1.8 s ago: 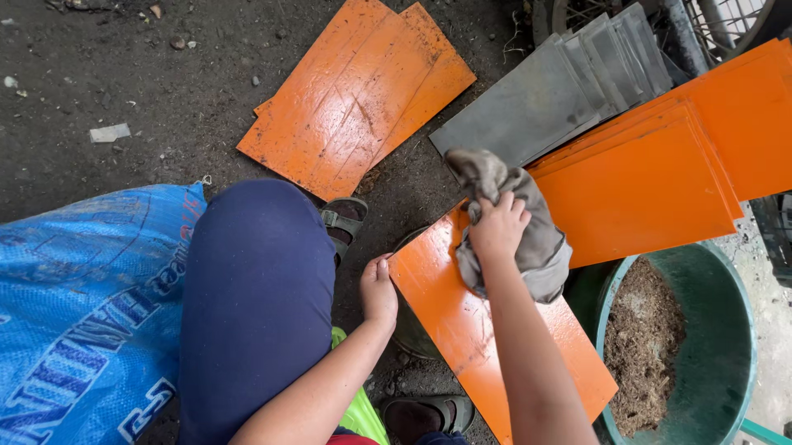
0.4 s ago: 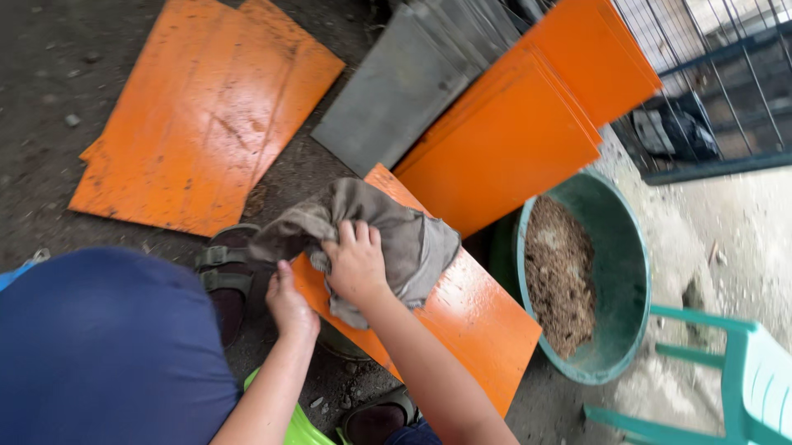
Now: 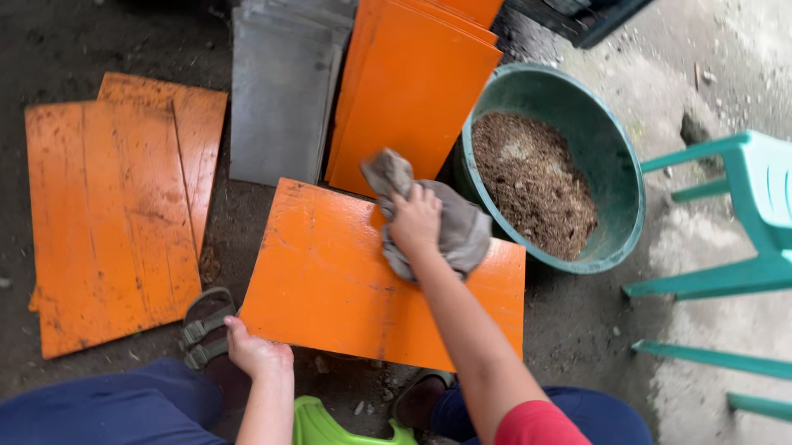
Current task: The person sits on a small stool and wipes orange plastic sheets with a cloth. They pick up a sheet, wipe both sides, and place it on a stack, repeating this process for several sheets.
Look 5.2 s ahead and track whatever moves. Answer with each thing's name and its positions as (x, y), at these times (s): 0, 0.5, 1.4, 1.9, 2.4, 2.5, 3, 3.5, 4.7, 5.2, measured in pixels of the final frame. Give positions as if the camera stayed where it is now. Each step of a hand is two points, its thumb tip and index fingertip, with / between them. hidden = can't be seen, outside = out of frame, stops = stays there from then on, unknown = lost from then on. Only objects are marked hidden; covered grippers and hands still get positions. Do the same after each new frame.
orange plastic sheet: (384, 278) (393, 281) (393, 281) (393, 281) (345, 272) (354, 270) (378, 272) (390, 259) (424, 234) (424, 236)
grey cloth: (431, 222) (589, 315) (551, 276) (570, 332) (558, 274) (471, 263) (411, 259) (538, 288) (580, 251) (649, 219)
left hand: (222, 318)/(245, 300) (216, 284)/(190, 279) (532, 251)/(543, 268) (491, 242)/(486, 212) (276, 197)/(235, 178) (248, 205)/(214, 206) (242, 199)/(228, 217) (270, 180)/(255, 196) (238, 145)/(256, 145) (243, 131)/(259, 130)
right hand: (399, 215)/(392, 194) (593, 298)/(599, 286) (550, 284)/(562, 274) (577, 322)/(594, 317) (513, 284)/(537, 271) (415, 269)/(433, 255) (380, 290)/(386, 263) (558, 271)/(576, 264) (581, 241)/(596, 219) (651, 216)/(684, 184)

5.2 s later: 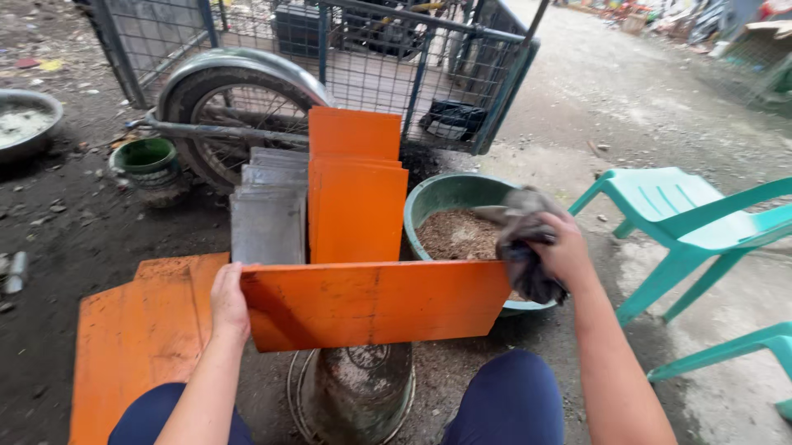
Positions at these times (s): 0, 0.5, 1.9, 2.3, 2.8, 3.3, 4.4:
grey cloth: (526, 245) (315, 261) (380, 261) (388, 261) (522, 291) (534, 248) (485, 260)
left hand: (235, 262)/(246, 260) (226, 261)/(238, 264) (227, 273)/(239, 280) (225, 275)/(240, 282) (226, 273)/(241, 280) (222, 275)/(235, 281) (215, 278)/(228, 283)
right hand: (526, 243)/(532, 215) (280, 284)/(275, 274) (340, 285)/(336, 274) (360, 282)/(355, 272) (535, 298)/(533, 276) (542, 257)/(544, 236) (466, 282)/(454, 264)

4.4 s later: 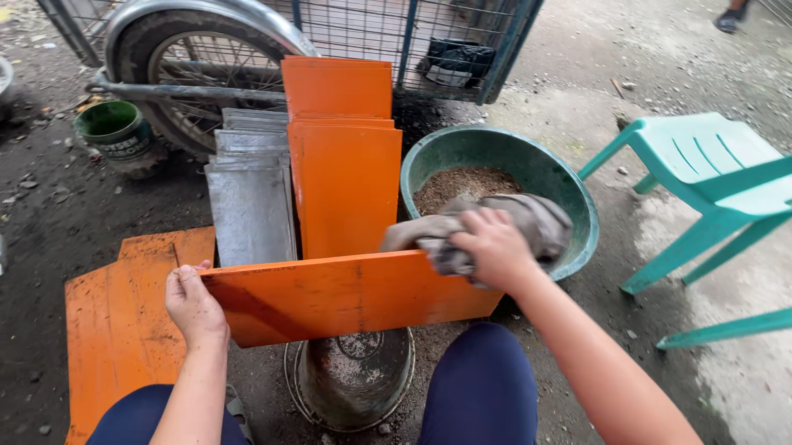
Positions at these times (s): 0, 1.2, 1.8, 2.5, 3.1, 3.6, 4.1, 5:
orange plastic sheet: (359, 297) (428, 246) (355, 261) (333, 257) (339, 239) (335, 228) (340, 222) (340, 220)
grey cloth: (489, 237) (638, 222) (515, 153) (420, 109) (436, 278) (427, 171) (391, 313) (400, 319)
left hand: (184, 267)/(200, 272) (231, 296)/(247, 293) (205, 206)/(142, 158) (274, 123)/(260, 127) (263, 109)/(242, 118) (235, 119)/(224, 137) (214, 123)/(207, 140) (247, 117)/(217, 125)
right hand: (467, 262)/(453, 242) (636, 176)/(615, 177) (518, 161)/(492, 123) (379, 134)/(357, 101) (436, 245)/(435, 220) (436, 166)/(448, 153) (400, 306)/(401, 287) (374, 303)/(384, 266)

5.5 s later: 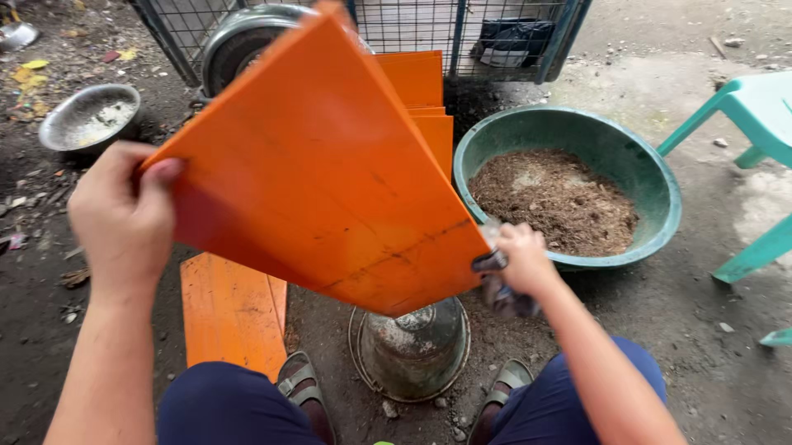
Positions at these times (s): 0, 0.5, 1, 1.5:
orange plastic sheet: (340, 192) (426, 269) (425, 286) (392, 281)
grey cloth: (505, 274) (585, 227) (600, 238) (536, 228)
left hand: (176, 164)/(171, 175) (301, 286)/(302, 284) (291, 255)/(288, 256) (364, 246)/(359, 248)
right hand: (481, 269)/(481, 242) (556, 233)/(536, 217) (570, 252)/(551, 235) (486, 246)/(480, 232)

